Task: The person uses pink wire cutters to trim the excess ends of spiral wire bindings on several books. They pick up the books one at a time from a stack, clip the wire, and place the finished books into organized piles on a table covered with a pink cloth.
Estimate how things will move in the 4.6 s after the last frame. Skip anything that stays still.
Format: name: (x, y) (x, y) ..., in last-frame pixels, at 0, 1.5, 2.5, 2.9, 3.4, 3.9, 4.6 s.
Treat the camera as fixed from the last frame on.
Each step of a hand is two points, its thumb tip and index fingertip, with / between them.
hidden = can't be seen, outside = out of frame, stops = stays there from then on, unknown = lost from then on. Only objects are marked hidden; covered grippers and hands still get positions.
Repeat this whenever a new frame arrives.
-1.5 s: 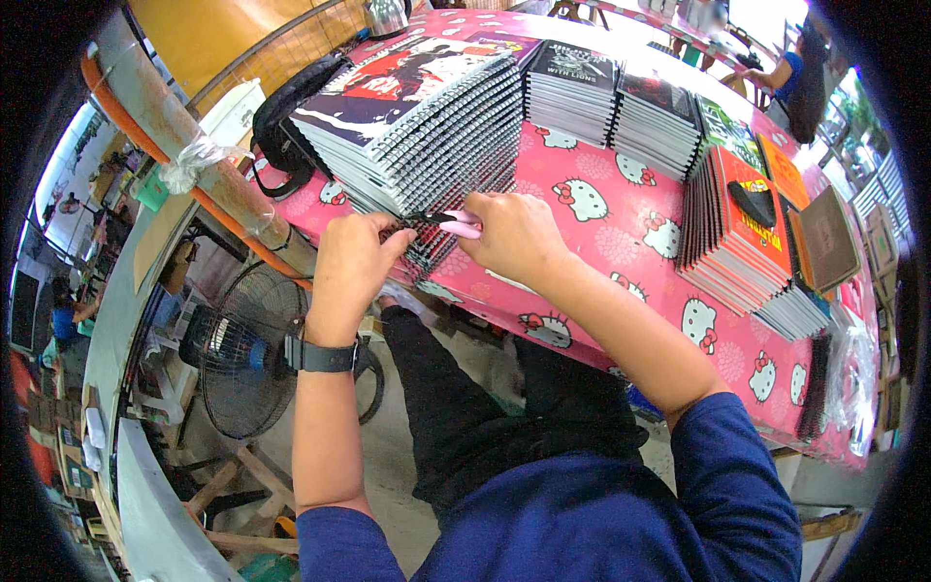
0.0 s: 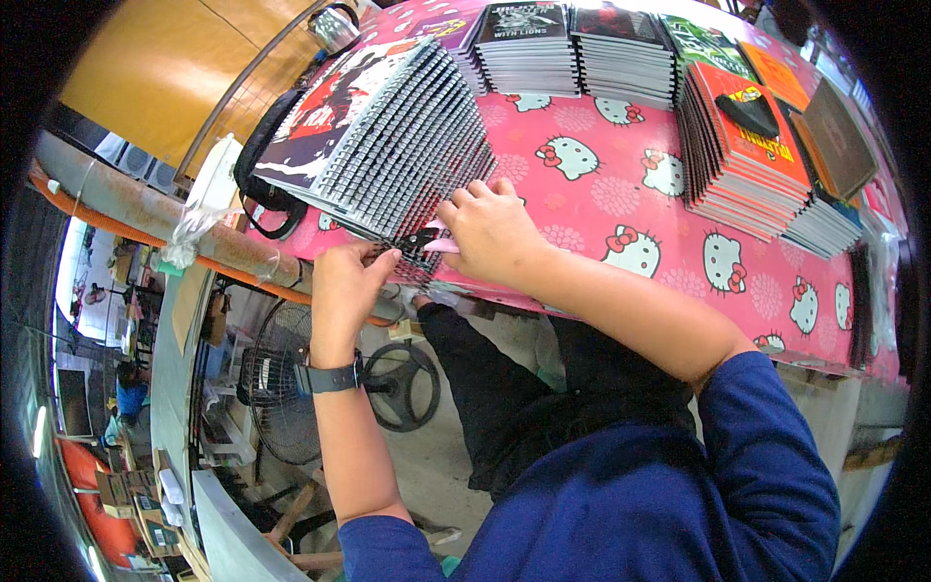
pink wire cutters: (435, 243) (443, 250) (450, 254) (456, 247) (450, 256) (540, 210) (556, 205)
bunch of black wire offcuts: hidden (386, 256) (390, 261) (393, 259) (394, 261) (369, 275) hidden
left hand: (396, 253)/(381, 259) (403, 262)/(389, 271) (411, 264)/(390, 280) (414, 268)/(386, 282) (412, 262)/(388, 284) (407, 272)/(407, 287) (534, 307)/(529, 283)
right hand: (444, 247)/(452, 218) (456, 259)/(461, 230) (458, 275)/(467, 244) (465, 267)/(472, 232) (457, 268)/(474, 252) (519, 222)/(530, 187) unknown

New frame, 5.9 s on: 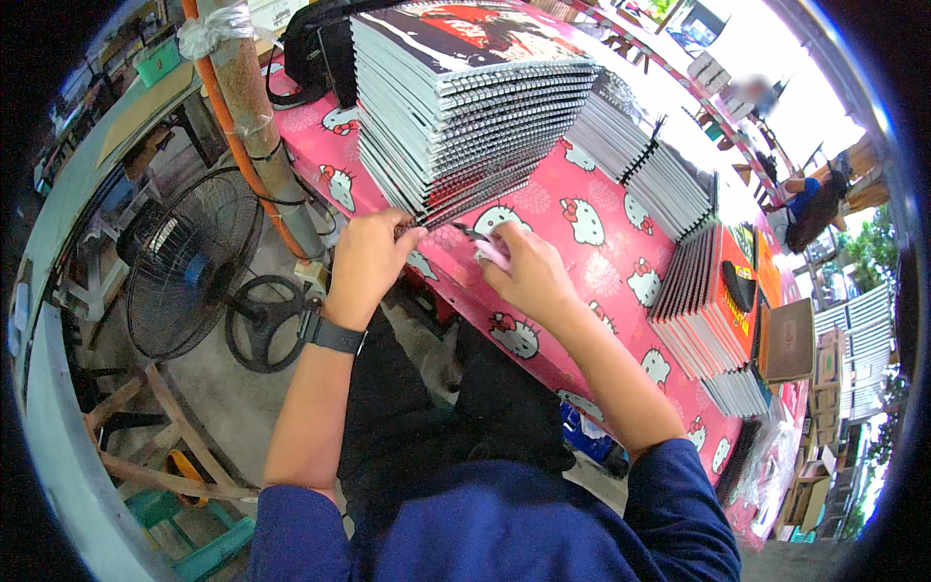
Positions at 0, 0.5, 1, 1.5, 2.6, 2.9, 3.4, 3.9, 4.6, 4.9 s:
pink wire cutters: (487, 247) (463, 240) (465, 245) (468, 244) (445, 243) (443, 245) (431, 245) (548, 238) (599, 266) (599, 266)
bunch of black wire offcuts: hidden hidden hidden hidden (401, 228) (398, 230) (394, 231) (390, 231) (632, 355) hidden
left hand: (419, 233)/(401, 225) (420, 235)/(404, 223) (420, 236)/(407, 226) (418, 241)/(403, 228) (411, 241)/(392, 230) (404, 243)/(388, 230) (401, 245)/(384, 236) (404, 240)/(386, 252) (556, 344)/(577, 309) (505, 384)/(521, 360)
right hand: (491, 265)/(503, 245) (464, 252)/(479, 232) (462, 251)/(484, 231) (463, 256)/(483, 243) (460, 253)/(467, 240) (460, 262)/(468, 240) (452, 250)/(459, 244) (533, 249)/(552, 228) (655, 345)/(639, 342) (813, 527)/(820, 517)

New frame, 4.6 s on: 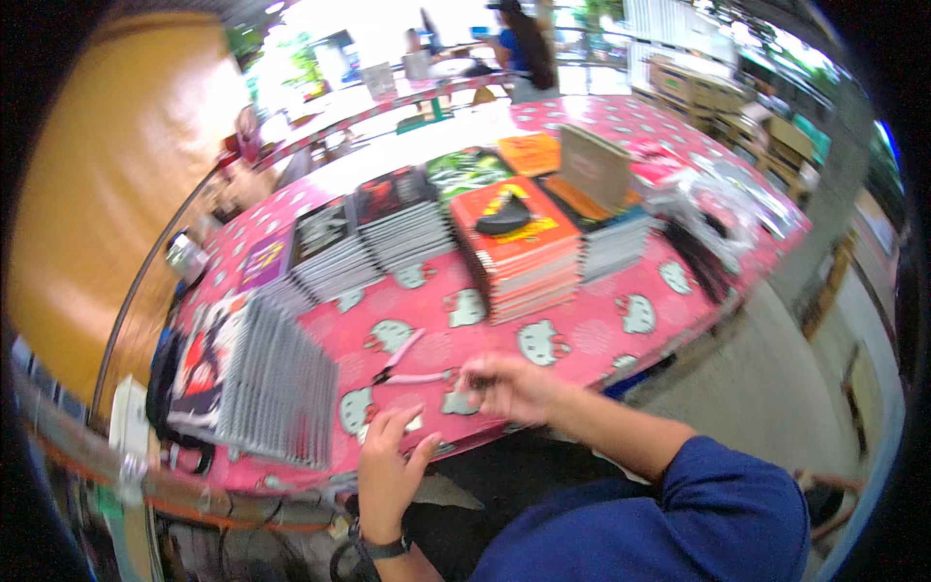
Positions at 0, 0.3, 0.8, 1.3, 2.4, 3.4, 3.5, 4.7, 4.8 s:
pink wire cutters: (399, 368) (399, 368) (399, 368) (389, 371) (387, 377) (374, 371) (368, 368) (255, 449) (252, 448)
left hand: (428, 443)/(411, 414) (454, 482)/(445, 459) (368, 509)/(341, 496) (333, 464)/(273, 483) (465, 515)/(443, 508) (322, 519)/(318, 503) (283, 519)/(283, 502) (188, 411)/(181, 393) (188, 407)/(181, 393)
right hand: (483, 356)/(471, 369) (790, 194)/(784, 178) (546, 310)/(540, 305) (418, 409)/(392, 382) (412, 402)/(376, 358) (374, 348)/(367, 366) (368, 357)/(362, 371) (272, 454)/(239, 426) (270, 454)/(243, 427)

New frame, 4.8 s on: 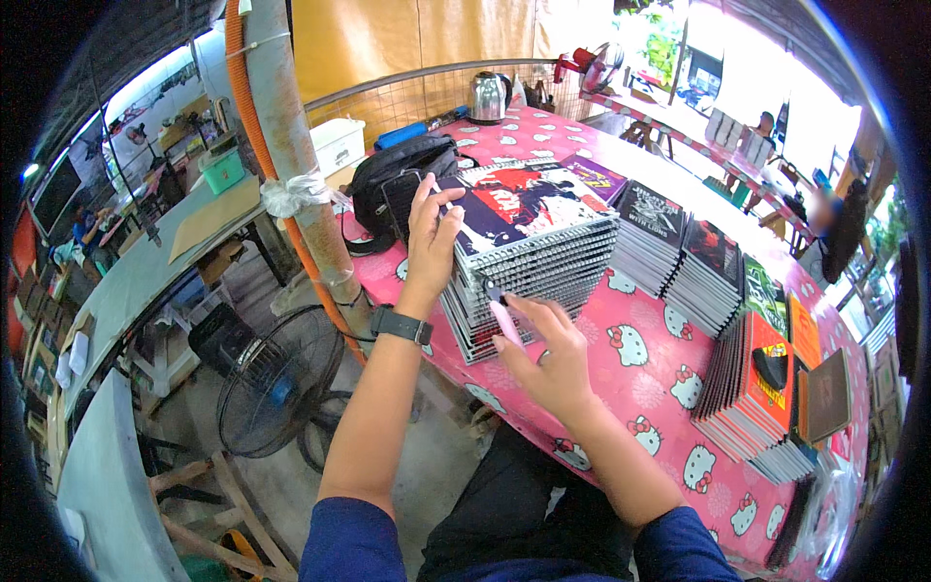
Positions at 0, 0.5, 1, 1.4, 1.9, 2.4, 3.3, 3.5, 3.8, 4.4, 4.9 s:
pink wire cutters: (503, 317) (498, 327) (521, 329) (515, 334) (506, 332) (514, 341) (504, 347) (500, 347) (507, 355) (506, 360) (500, 356)
right hand: (507, 336)/(517, 294) (501, 347)/(511, 297) (523, 338)/(528, 301) (511, 354)/(526, 305) (504, 352)/(515, 310) (509, 358)/(525, 318) (502, 368)/(517, 323) (499, 365)/(514, 321) (507, 354)/(489, 351) (502, 362)/(491, 349) (492, 376)/(509, 334)

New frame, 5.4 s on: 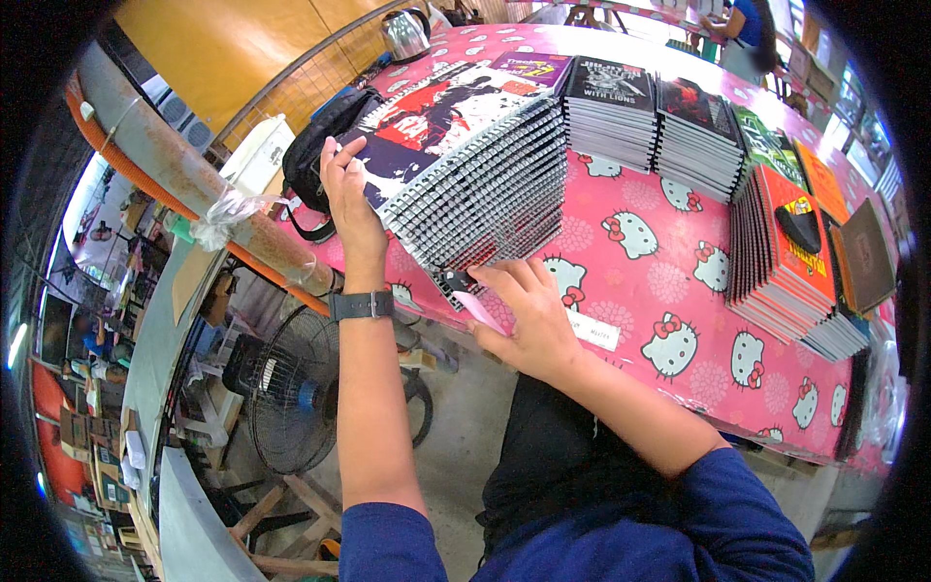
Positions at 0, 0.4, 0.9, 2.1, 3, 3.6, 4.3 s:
pink wire cutters: (473, 303) (470, 298) (478, 303) (485, 318) (488, 310) (484, 313) (493, 320)
right hand: (483, 316)/(481, 270) (479, 314)/(471, 285) (487, 320)/(482, 278) (486, 328)/(475, 296) (493, 324)/(490, 298) (492, 330)/(486, 293) (497, 336)/(492, 294)

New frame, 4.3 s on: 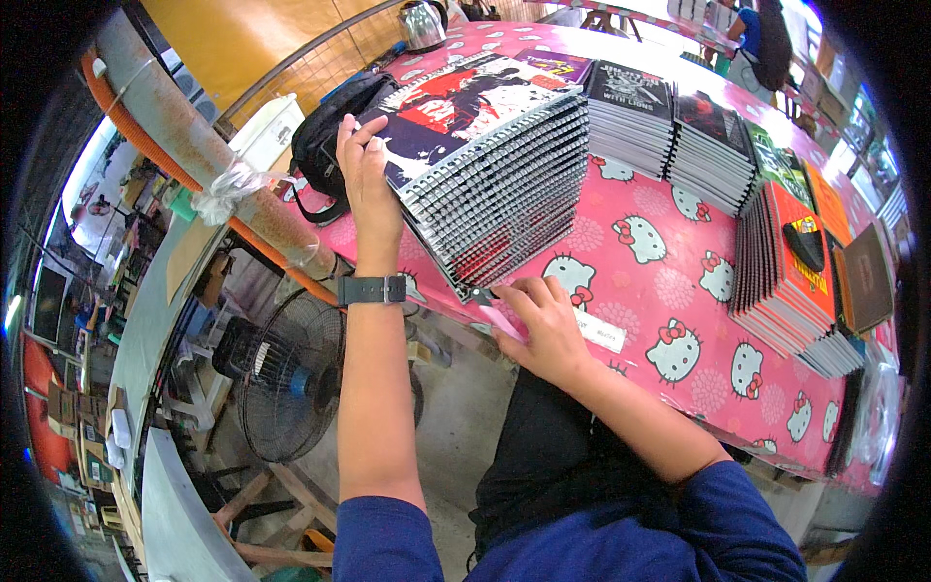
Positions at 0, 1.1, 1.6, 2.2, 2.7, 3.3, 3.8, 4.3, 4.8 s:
right hand: (502, 332)/(500, 288) (506, 315)/(498, 318) (498, 332)/(497, 302) (507, 338)/(503, 298) (507, 335)/(503, 299) (508, 338)/(506, 300) (508, 339)/(506, 304) (507, 325)/(507, 304) (505, 332)/(500, 300)

